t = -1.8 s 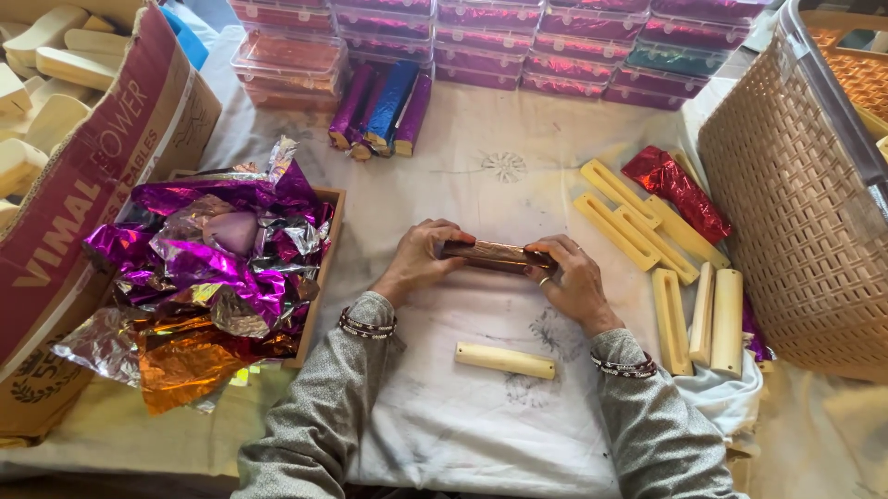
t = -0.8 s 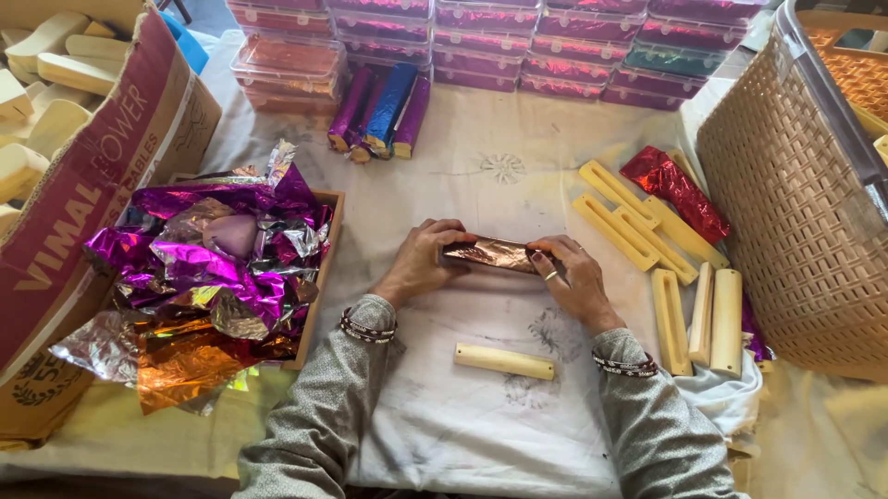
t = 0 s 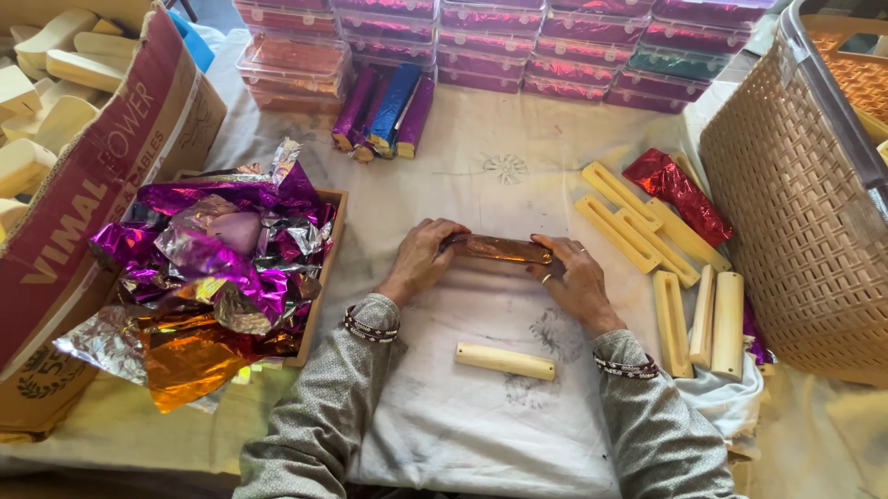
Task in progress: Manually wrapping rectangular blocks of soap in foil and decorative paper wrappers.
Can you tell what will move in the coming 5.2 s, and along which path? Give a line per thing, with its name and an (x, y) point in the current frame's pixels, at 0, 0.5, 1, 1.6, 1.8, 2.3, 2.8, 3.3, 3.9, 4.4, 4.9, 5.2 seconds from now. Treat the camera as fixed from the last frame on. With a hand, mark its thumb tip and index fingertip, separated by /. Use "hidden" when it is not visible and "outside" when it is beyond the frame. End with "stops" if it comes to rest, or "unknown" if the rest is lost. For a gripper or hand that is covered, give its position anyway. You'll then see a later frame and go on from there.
copper foil-wrapped bar: (499, 249) (498, 247) (450, 170) (433, 110) (432, 112) (433, 121) stops
slotted yellow block: (622, 195) (622, 195) (622, 195) (622, 195) (622, 195) (622, 195) (604, 193) (520, 207) (466, 230) (529, 229) (527, 232) (533, 216)
slotted yellow block: (659, 245) (659, 245) (659, 245) (659, 245) (659, 245) (659, 245) (659, 245) (554, 232) (514, 253) (498, 239) (490, 244) (513, 247)
slotted yellow block: (617, 233) (617, 233) (617, 233) (617, 233) (617, 233) (617, 233) (631, 258) (535, 246) (470, 269) (493, 274) stops
left hand: (464, 242)/(467, 232) (465, 257)/(468, 228) (438, 197)/(426, 185) (425, 137)/(423, 136) (422, 137)/(419, 136) (498, 148)/(489, 127) (616, 249)/(638, 215) (551, 252)/(539, 211) (469, 244)/(446, 201) (463, 245)/(468, 208) (465, 242)/(454, 229) (470, 246)/(471, 234)
right hand: (531, 267)/(534, 236) (539, 261)/(541, 228) (544, 254)/(546, 238) (546, 255)/(547, 244) (546, 257)/(546, 247) (547, 253)/(547, 246) (608, 231)/(632, 215) (588, 232)/(600, 221) (540, 265)/(537, 242) (558, 249)/(559, 228) (556, 256)/(552, 234) (569, 241)/(564, 226)

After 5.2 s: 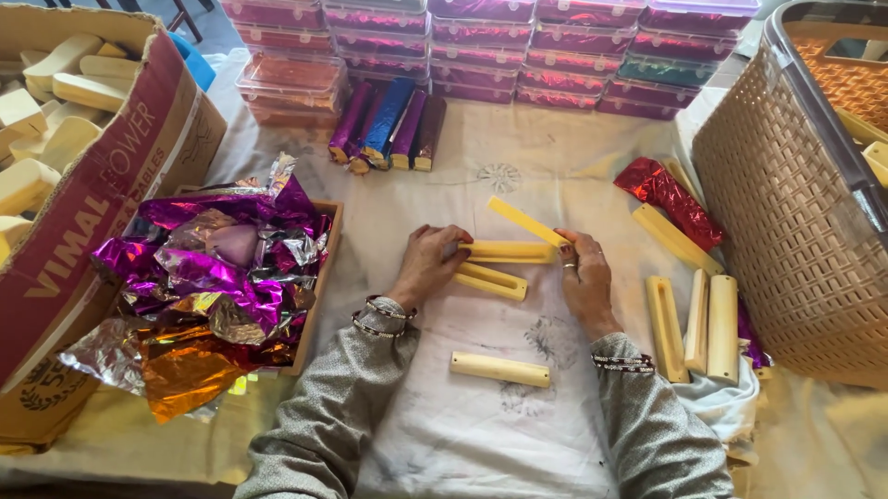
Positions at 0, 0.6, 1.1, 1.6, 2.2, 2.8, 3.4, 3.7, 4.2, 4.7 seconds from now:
cream block with two holes: (499, 369) (499, 369) (499, 369) (499, 369) (501, 373) (510, 276) hidden hidden hidden (599, 276)
slotted yellow block: (527, 222) (507, 251) (506, 250) (511, 246) (538, 230) (562, 219) (630, 199) (541, 229) (537, 234) (529, 233)
slotted yellow block: (508, 252) (507, 259) (505, 260) (510, 256) (531, 239) (557, 227) (619, 204) (537, 236) (533, 240) (528, 240)
slotted yellow block: (488, 280) (488, 280) (488, 280) (488, 280) (522, 315) (515, 267) (643, 224) (635, 241) stops
left hand: (467, 252)/(467, 241) (459, 261)/(471, 227) (473, 263)/(481, 229) (481, 269)/(480, 228) (513, 374)/(513, 298) (502, 287)/(500, 260) (607, 255)/(589, 214) (519, 298)/(521, 262) (148, 262)/(70, 232) (248, 305)/(161, 266)
right hand: (564, 246)/(559, 231) (555, 253)/(547, 248) (531, 270)/(535, 240) (536, 268)/(539, 240) (549, 260)/(563, 233) (570, 245)/(590, 228) (626, 232)/(652, 221) (562, 247)/(577, 226) (565, 245)/(581, 231) (561, 239)/(578, 232)

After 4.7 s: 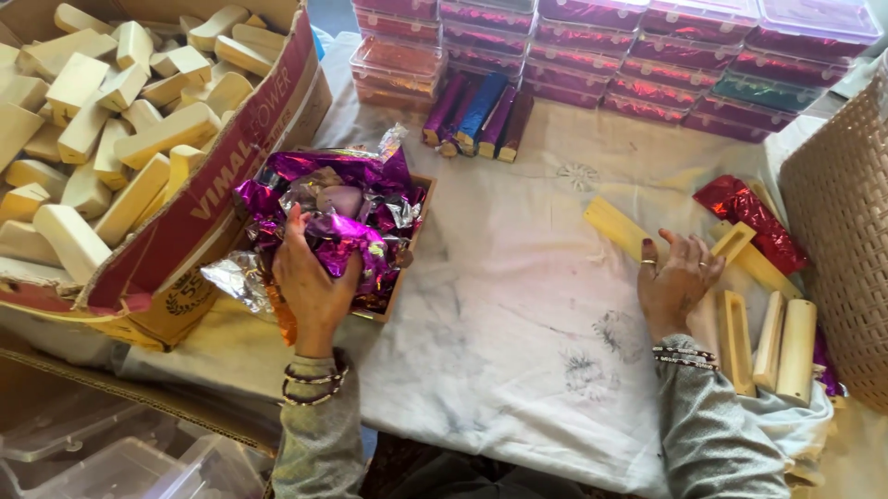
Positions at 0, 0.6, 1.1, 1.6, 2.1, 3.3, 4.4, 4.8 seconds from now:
slotted yellow block: (619, 227) (636, 235) stops
slotted yellow block: (613, 236) (639, 240) stops
purple and silver foil sheet: (347, 238) (349, 247) (392, 262) (521, 231) (580, 241) (526, 274) (505, 256) (494, 247)
crumpled purple foil sheet: hidden hidden hidden (357, 229) (356, 232) (566, 220) (583, 247) (561, 247)
left hand: (358, 254)/(300, 207) (371, 249)/(299, 204) (392, 264)/(336, 224) (379, 267)/(336, 225) (360, 262)/(334, 226) (560, 244)/(560, 223) (517, 222)/(524, 223) (559, 272)/(559, 231)
right hand: (644, 240)/(661, 237) (360, 258)/(361, 218) (401, 267)/(397, 255) (595, 204)/(590, 217) (649, 235)/(659, 232) (594, 256)/(599, 244) (600, 258)/(605, 241) (583, 257)/(581, 247)

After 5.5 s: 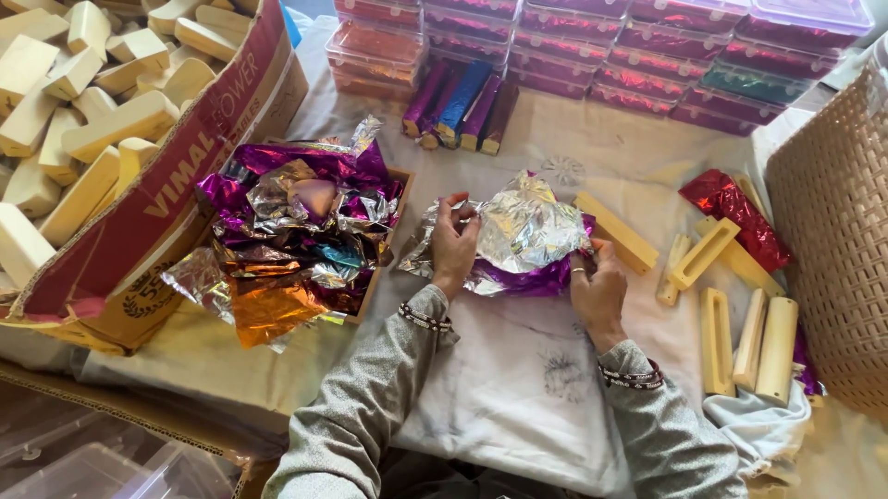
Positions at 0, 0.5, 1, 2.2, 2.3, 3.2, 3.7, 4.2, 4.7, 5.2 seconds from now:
slotted yellow block: (616, 230) (616, 230) (606, 201) (536, 235) (537, 235) (551, 246) (556, 252) (563, 256) (571, 260) (571, 260)
slotted yellow block: (612, 238) (612, 238) (599, 206) (531, 244) (532, 244) hidden hidden hidden (561, 267) (561, 267)
purple and silver foil sheet: (458, 252) (459, 234) (449, 213) (495, 228) (494, 228) (492, 202) stops
crumpled purple foil sheet: (527, 236) (527, 231) (494, 193) (405, 230) (404, 230) (478, 118) (129, 44) (270, 142) (280, 155) (297, 161)
smooth pinkish stone: (315, 197) (315, 197) (315, 197) (315, 197) (315, 197) (315, 197) (315, 197) (315, 197) (317, 192) (337, 188)
left hand: (478, 216)/(467, 196) (495, 222)/(506, 238) (447, 206)/(457, 199) (491, 231)/(495, 211) (496, 235)/(494, 211) (480, 127)/(497, 90) (213, 77)/(220, 67) (306, 171)/(313, 155) (276, 164)/(282, 152) (287, 174)/(307, 176)
right hand: (575, 256)/(586, 245) (571, 248)/(596, 228) (607, 235)/(635, 216) (552, 267)/(564, 238) (551, 272)/(563, 241) (551, 262)/(566, 238) (549, 258)/(569, 233) (529, 231)/(541, 209) (332, 188)/(317, 176) (322, 196)/(342, 164)

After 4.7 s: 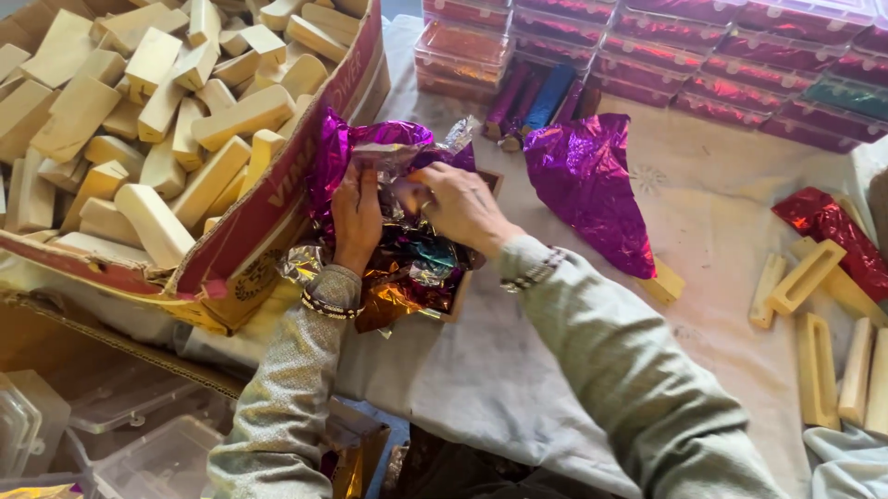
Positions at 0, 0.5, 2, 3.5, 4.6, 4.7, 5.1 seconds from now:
slotted yellow block: (660, 280) (660, 280) (660, 280) (642, 250) (689, 228) (683, 232) (651, 251)
slotted yellow block: (655, 290) (655, 290) hidden (636, 259) (681, 236) (676, 240) (652, 277)
purple and silver foil sheet: (590, 183) (590, 183) (590, 183) (535, 217) (639, 239) (643, 231) (657, 225)
crumpled purple foil sheet: (368, 155) (378, 162) (336, 173) (342, 178) stops
left hand: (370, 165)/(373, 153) (375, 174)/(391, 177) (371, 167)/(379, 163) (601, 261)/(574, 238) (631, 284)/(648, 217) (622, 271)/(635, 204) (622, 252)/(625, 212)
right hand: (423, 191)/(410, 178) (408, 199)/(427, 168) (602, 240)/(606, 227) (641, 284)/(676, 251) (683, 264)/(726, 236) (679, 265)/(719, 236) (674, 269)/(678, 252)

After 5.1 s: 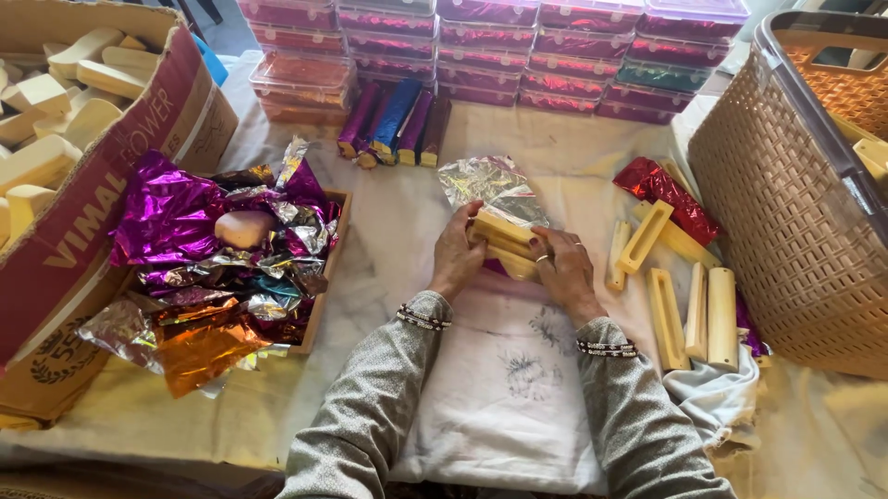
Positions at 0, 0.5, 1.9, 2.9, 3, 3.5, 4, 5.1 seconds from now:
slotted yellow block: (506, 231) (530, 225) (516, 227) (507, 245) (507, 245) (516, 243) (518, 238) (507, 241)
slotted yellow block: (509, 255) (514, 254) (512, 235) (507, 260) (507, 260) (516, 254) (518, 247) (507, 252)
left hand: (484, 237)/(478, 200) (498, 255)/(487, 197) (472, 239)/(479, 204) (494, 263)/(491, 232) (498, 263)/(490, 229) (501, 243)/(489, 222) (504, 240)/(497, 219) (497, 258)/(487, 250)
right hand: (530, 244)/(532, 227) (551, 241)/(556, 229) (536, 246)/(544, 220) (524, 258)/(522, 234) (528, 258)/(523, 232) (553, 230)/(556, 205) (492, 273)/(495, 250) (516, 267)/(518, 226)

